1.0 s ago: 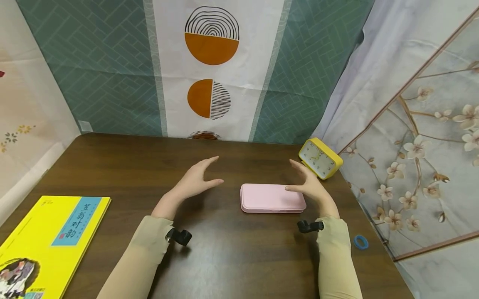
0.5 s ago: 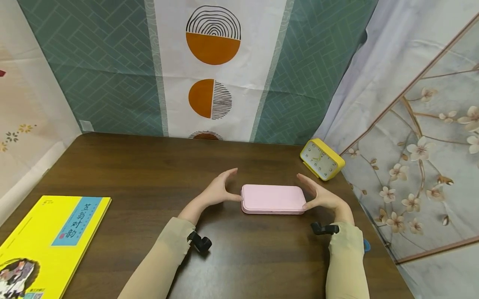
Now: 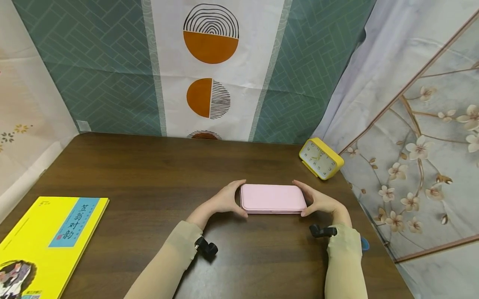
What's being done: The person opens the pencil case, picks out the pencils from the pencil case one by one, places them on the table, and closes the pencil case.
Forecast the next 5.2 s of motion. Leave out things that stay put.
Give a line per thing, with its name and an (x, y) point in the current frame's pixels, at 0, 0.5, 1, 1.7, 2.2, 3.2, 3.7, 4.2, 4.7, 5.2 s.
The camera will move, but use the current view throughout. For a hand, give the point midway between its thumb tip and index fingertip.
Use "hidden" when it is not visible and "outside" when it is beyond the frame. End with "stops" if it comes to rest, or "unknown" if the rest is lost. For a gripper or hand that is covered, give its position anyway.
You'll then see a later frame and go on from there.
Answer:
left hand: (245, 197) (246, 198) (245, 197) (242, 196) (244, 197) (244, 196) (244, 195) (246, 196) (247, 188) (245, 166)

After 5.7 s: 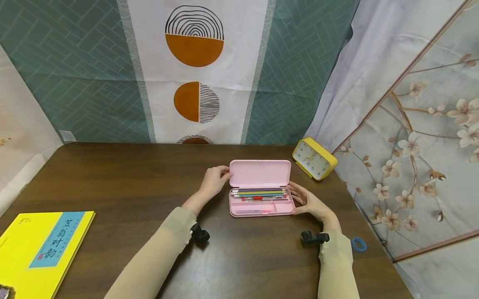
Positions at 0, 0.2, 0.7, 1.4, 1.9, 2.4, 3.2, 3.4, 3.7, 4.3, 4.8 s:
dark blue and silver pencil: (260, 189) (260, 189) (260, 189) (260, 189) (260, 189) (260, 189) (260, 189) (260, 189) (259, 189) (258, 188) (250, 185)
left hand: (230, 171) (230, 172) (229, 174) (229, 174) (227, 171) (234, 176) (242, 191) (242, 191) (242, 190) (243, 190) (235, 183)

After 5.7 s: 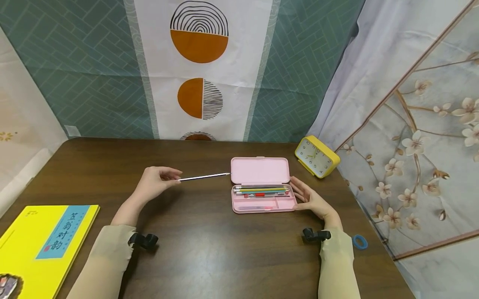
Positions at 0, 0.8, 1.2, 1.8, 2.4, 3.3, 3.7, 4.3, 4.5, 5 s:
dark blue and silver pencil: (197, 178) (189, 190) stops
left hand: (177, 179) (170, 189) (172, 191) (172, 191) (176, 185) (223, 174) (242, 180) (250, 189) stops

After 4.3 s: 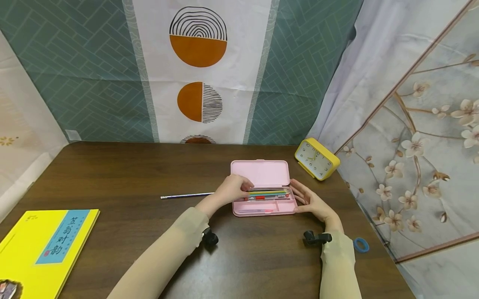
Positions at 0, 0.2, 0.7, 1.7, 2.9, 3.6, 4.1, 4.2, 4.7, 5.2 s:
yellow striped pencil: (261, 192) (261, 192) (261, 192) (259, 190) (202, 178) (192, 191) (192, 195) (191, 196) stops
left hand: (250, 192) (250, 194) (250, 194) (248, 191) (185, 178) (175, 191) (176, 195) stops

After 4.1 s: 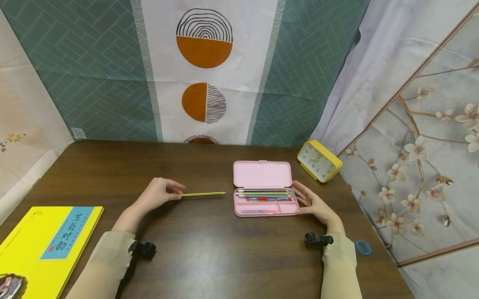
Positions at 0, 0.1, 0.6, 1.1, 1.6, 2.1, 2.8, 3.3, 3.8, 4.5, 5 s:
left hand: (180, 194) (180, 194) (180, 196) (180, 197) (180, 197) (180, 196) (192, 190) (222, 180) (245, 179) (249, 189) (248, 195)

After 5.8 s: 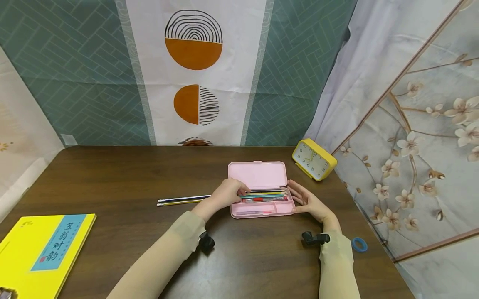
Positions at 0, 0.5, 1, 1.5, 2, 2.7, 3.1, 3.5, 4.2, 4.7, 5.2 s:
teal striped pencil: (260, 196) (260, 196) (260, 196) (259, 195) (250, 187) (224, 180) (204, 182) (193, 191) (189, 201) stops
left hand: (243, 196) (243, 195) (245, 196) (242, 194) (232, 186) (202, 180) (181, 184) (171, 192) (168, 201) (169, 204) (168, 205)

